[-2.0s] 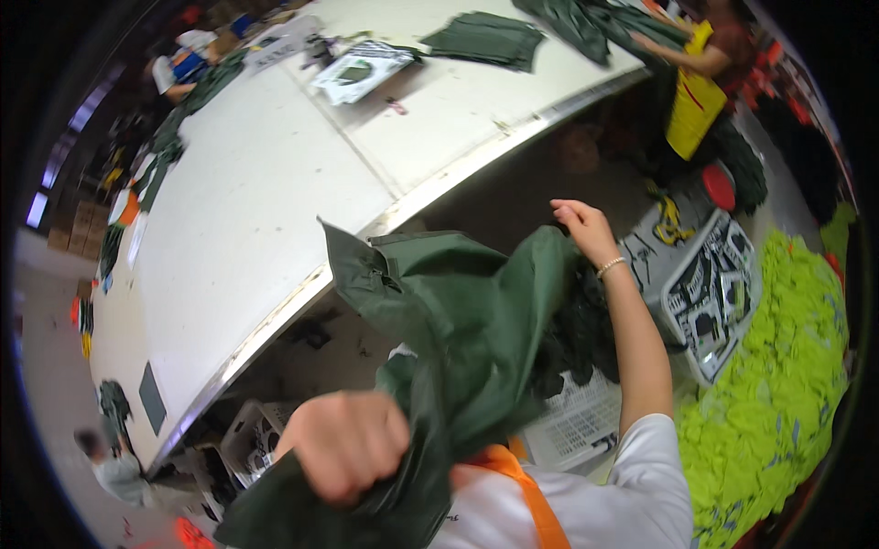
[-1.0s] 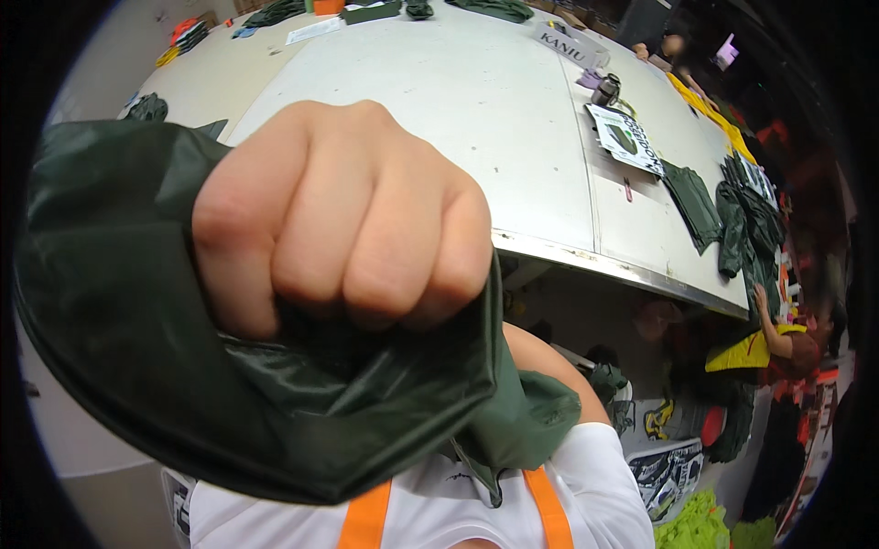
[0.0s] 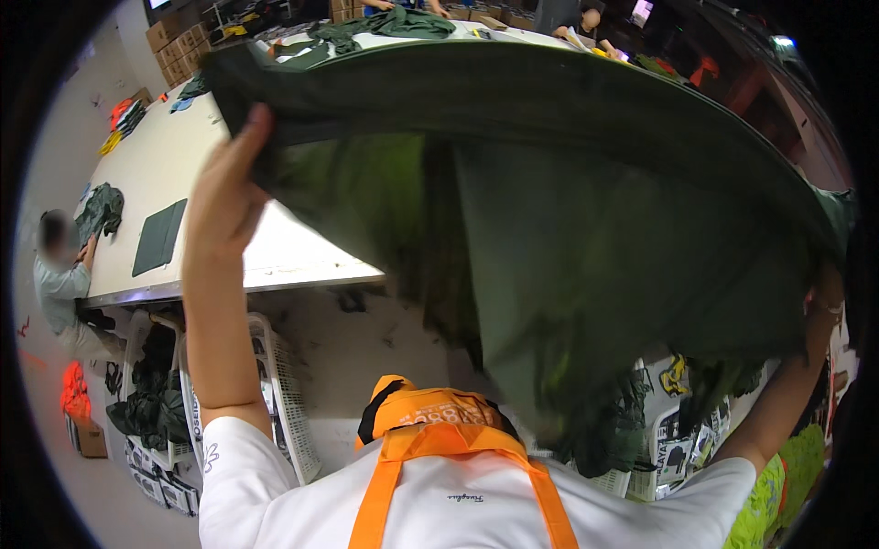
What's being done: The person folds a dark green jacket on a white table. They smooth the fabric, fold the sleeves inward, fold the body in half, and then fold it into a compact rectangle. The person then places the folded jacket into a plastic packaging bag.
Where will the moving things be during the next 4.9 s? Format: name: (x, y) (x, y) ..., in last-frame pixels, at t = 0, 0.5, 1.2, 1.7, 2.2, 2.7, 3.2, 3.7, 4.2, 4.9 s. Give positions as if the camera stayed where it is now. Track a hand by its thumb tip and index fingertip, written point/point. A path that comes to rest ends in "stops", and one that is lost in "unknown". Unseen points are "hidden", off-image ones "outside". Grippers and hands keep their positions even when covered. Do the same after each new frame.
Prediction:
dark green jacket: (536, 206) (300, 169) (395, 179) (396, 172) (374, 183) (360, 190) (369, 181) (377, 170) (375, 179) (391, 173)
right hand: (826, 244)/(840, 236) (763, 105)/(778, 88) (465, 119)/(479, 114) (459, 134)/(462, 144) (401, 159)/(400, 166) (391, 144)/(390, 138) (414, 138)/(409, 139) (446, 155)/(437, 142) (435, 130)/(434, 137) (405, 162)/(405, 155)

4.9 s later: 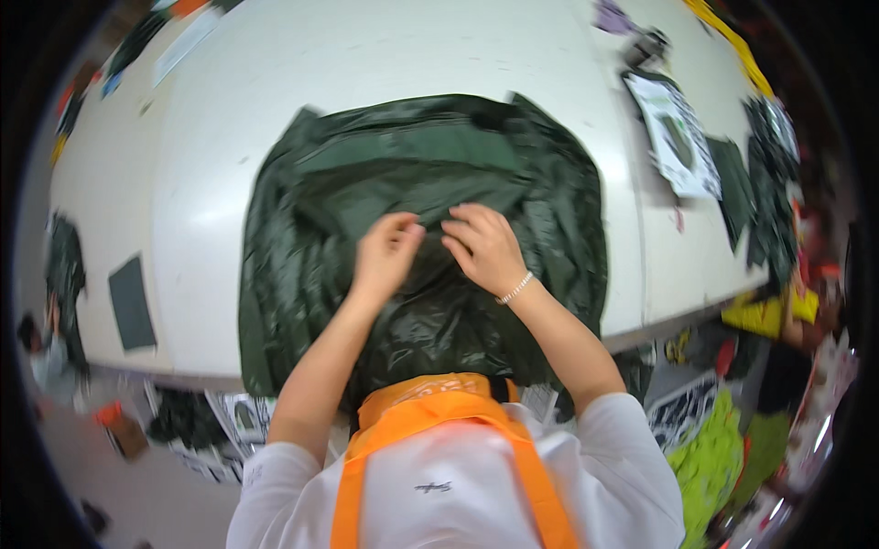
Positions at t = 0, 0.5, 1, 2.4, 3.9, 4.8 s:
dark green jacket: (426, 247) (437, 243) (420, 256) (389, 259) (396, 261) (392, 249)
small red thread snips: (679, 218) (682, 222) (643, 200) (430, 207) (389, 241) (364, 136)
left hand: (416, 230)/(413, 222) (393, 148)/(406, 181) (400, 166)/(401, 188) (422, 208)/(428, 203) (364, 170)/(368, 163) (366, 173)/(364, 166)
right hand: (452, 242)/(452, 229) (677, 227)/(677, 224) (647, 196)/(638, 200) (441, 205)/(441, 192) (406, 253)/(403, 233) (376, 153)/(369, 147)

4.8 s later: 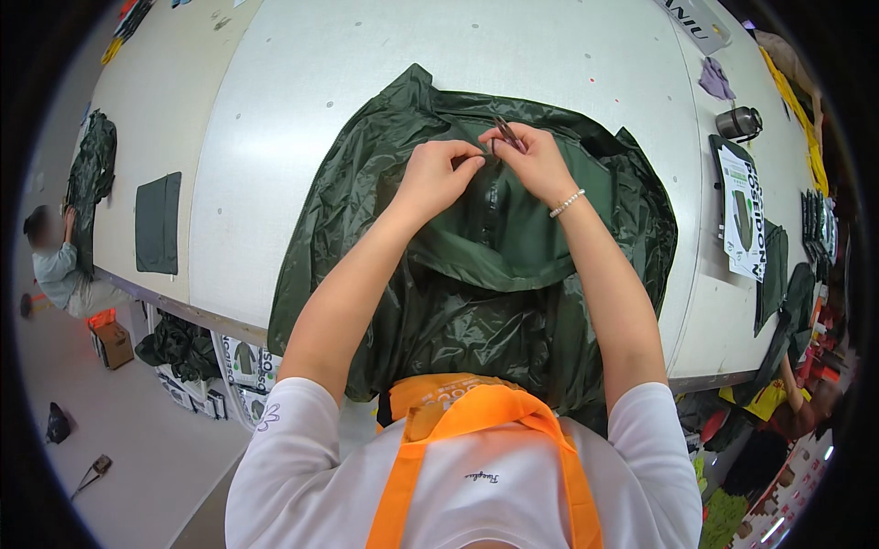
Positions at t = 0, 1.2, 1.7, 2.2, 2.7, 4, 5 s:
dark green jacket: (478, 247) (475, 251) (477, 250) (481, 251) (494, 248) (509, 249) (488, 233)
small red thread snips: (508, 133) (498, 138) (477, 132) (634, 218) (698, 270) (691, 274) (525, 133)
left hand: (478, 164)/(475, 155) (465, 138)/(458, 134) (460, 131)/(454, 129) (387, 108)/(380, 105) (404, 217)/(400, 181) (455, 139)/(456, 122) (503, 127)/(498, 135)
right hand: (494, 147)/(486, 138) (494, 128)/(488, 137) (477, 137)/(487, 137) (548, 135)/(551, 138) (683, 267)/(693, 265) (682, 264)/(692, 257) (519, 146)/(530, 135)

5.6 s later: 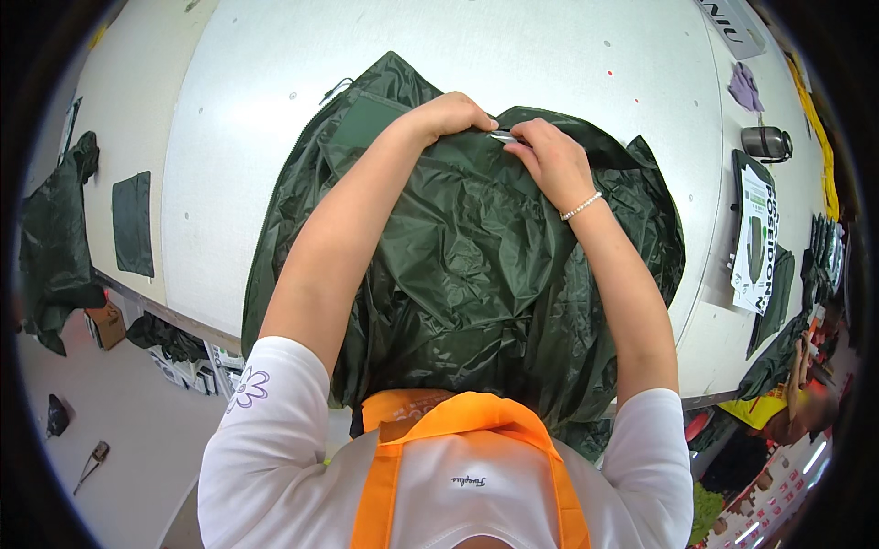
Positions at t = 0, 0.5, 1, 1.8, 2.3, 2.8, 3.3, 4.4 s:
dark green jacket: (467, 254) (467, 255) (470, 272) (460, 270) (466, 267) (467, 271) (462, 272) (469, 272)
small red thread snips: (507, 137) (693, 238) hidden hidden hidden (662, 331) stops
left hand: (494, 125)/(491, 129) (467, 176)/(463, 152) (457, 285)/(466, 234) (355, 178)/(352, 172) (466, 228)/(487, 203) (468, 203)/(471, 210) (451, 259)/(454, 245) (459, 236)/(471, 219)
right hand: (509, 146)/(521, 136) (684, 229)/(693, 231) (682, 272)/(670, 266) (568, 241)/(570, 233) (506, 260)/(500, 238) (489, 230)/(502, 228) (477, 245)/(485, 235) (509, 147)/(502, 135)

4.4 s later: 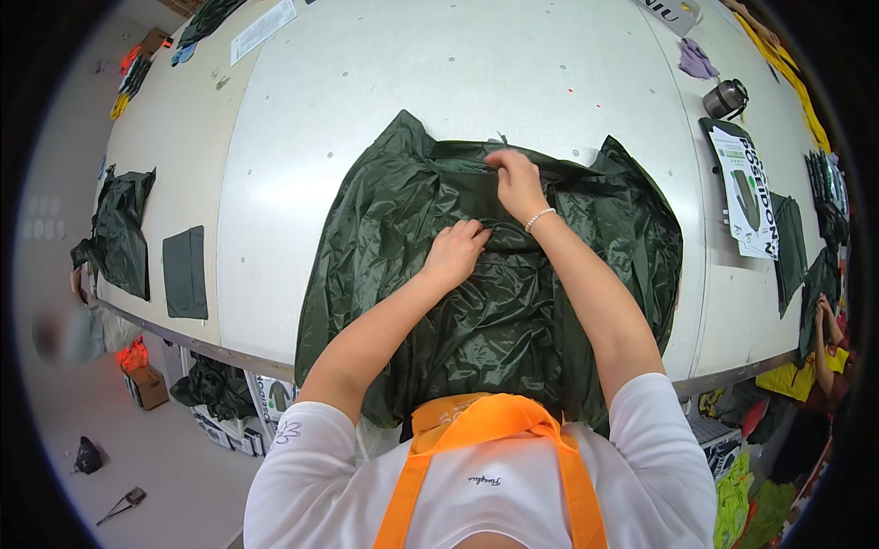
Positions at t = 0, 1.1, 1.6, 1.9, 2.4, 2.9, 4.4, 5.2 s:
dark green jacket: (492, 274) (496, 279) (500, 274) (501, 271) (504, 266) (500, 261) (515, 257) (520, 255)
left hand: (479, 250)/(487, 233) (481, 232)/(486, 215) (484, 202)/(487, 185) (465, 153)/(465, 143) (466, 143)/(471, 138) (473, 158)/(481, 144) (562, 154)/(537, 156) (480, 130)/(470, 131)
right hand: (503, 168)/(495, 160) (503, 213)/(509, 209) (504, 188)/(509, 188) (501, 203)/(505, 193) (501, 202)/(505, 192) (504, 150)/(512, 153) (559, 154)/(558, 148) (583, 149)/(583, 147)

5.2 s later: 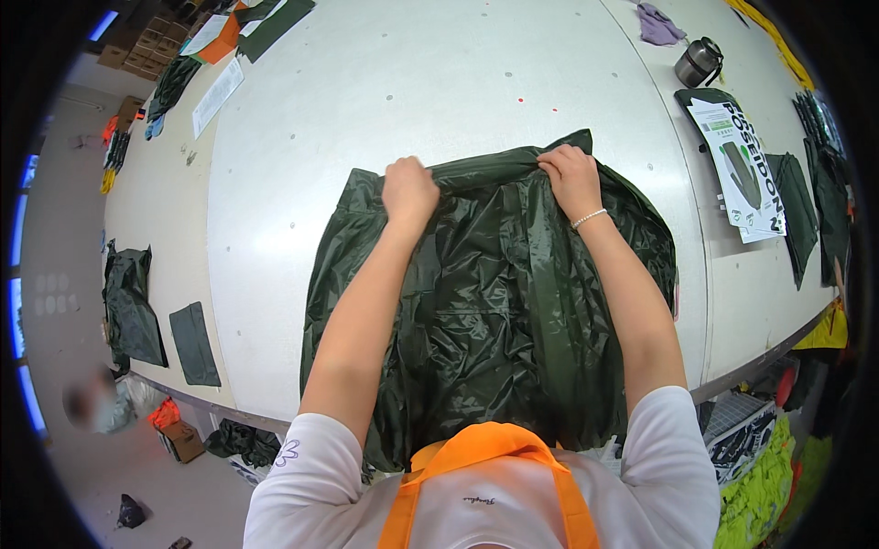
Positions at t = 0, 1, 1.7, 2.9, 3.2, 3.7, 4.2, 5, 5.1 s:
dark green jacket: (490, 299) (480, 318) (461, 454) (448, 480) (454, 470) (444, 471) (478, 390) (539, 338) (542, 342)
small red thread snips: (676, 299) (680, 300) (506, 404) (452, 505) (450, 495) (403, 495) (682, 236) (711, 222) (722, 234)
left hand: (428, 172)/(419, 175) (352, 228)/(354, 217) (375, 390)/(375, 356) (418, 414)/(411, 403) (428, 399)/(417, 393) (418, 395)/(412, 397) (312, 319)/(280, 308) (585, 204)/(527, 119) (593, 212)/(551, 126)
right hand: (543, 166)/(542, 163) (679, 302)/(681, 301) (513, 375)/(526, 345) (463, 428)/(484, 400) (482, 426)/(493, 407) (456, 433)/(460, 417) (668, 224)/(672, 229) (664, 211)/(646, 197) (675, 223)/(656, 205)

